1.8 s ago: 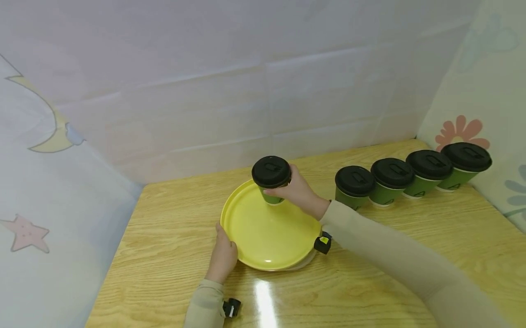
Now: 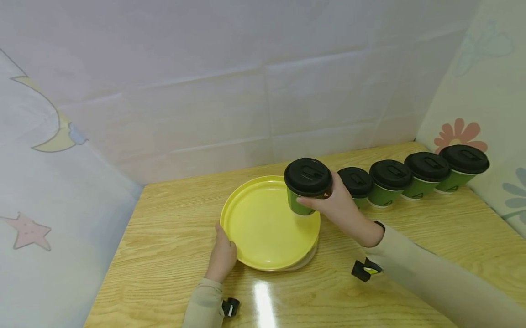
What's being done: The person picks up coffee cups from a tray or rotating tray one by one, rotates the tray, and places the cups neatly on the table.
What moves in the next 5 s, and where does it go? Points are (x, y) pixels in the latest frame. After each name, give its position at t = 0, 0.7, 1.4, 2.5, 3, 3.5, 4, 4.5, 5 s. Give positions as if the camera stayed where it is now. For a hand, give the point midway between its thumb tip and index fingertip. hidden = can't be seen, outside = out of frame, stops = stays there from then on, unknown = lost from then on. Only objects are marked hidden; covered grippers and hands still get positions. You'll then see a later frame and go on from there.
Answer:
green coffee cup with black lid: (307, 186) (323, 192) (341, 201) (359, 210) (363, 212) (365, 213) (367, 215) (369, 217) (373, 217)
right hand: (315, 185) (333, 190) (352, 197) (364, 209) (360, 212) (364, 215) (365, 217) stops

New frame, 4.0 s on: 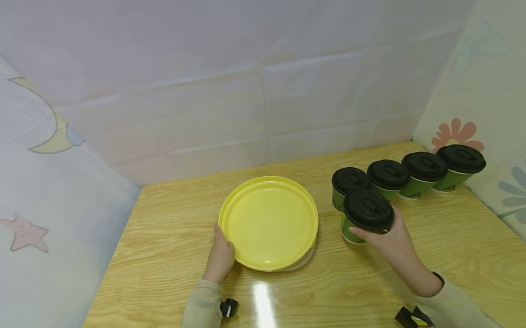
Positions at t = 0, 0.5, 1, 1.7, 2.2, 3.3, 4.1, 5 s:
green coffee cup with black lid: (365, 215) (366, 217) (370, 217) (373, 216) stops
right hand: (363, 217) (364, 219) (366, 218) (369, 216) (371, 216) (387, 216) (373, 217) (374, 217)

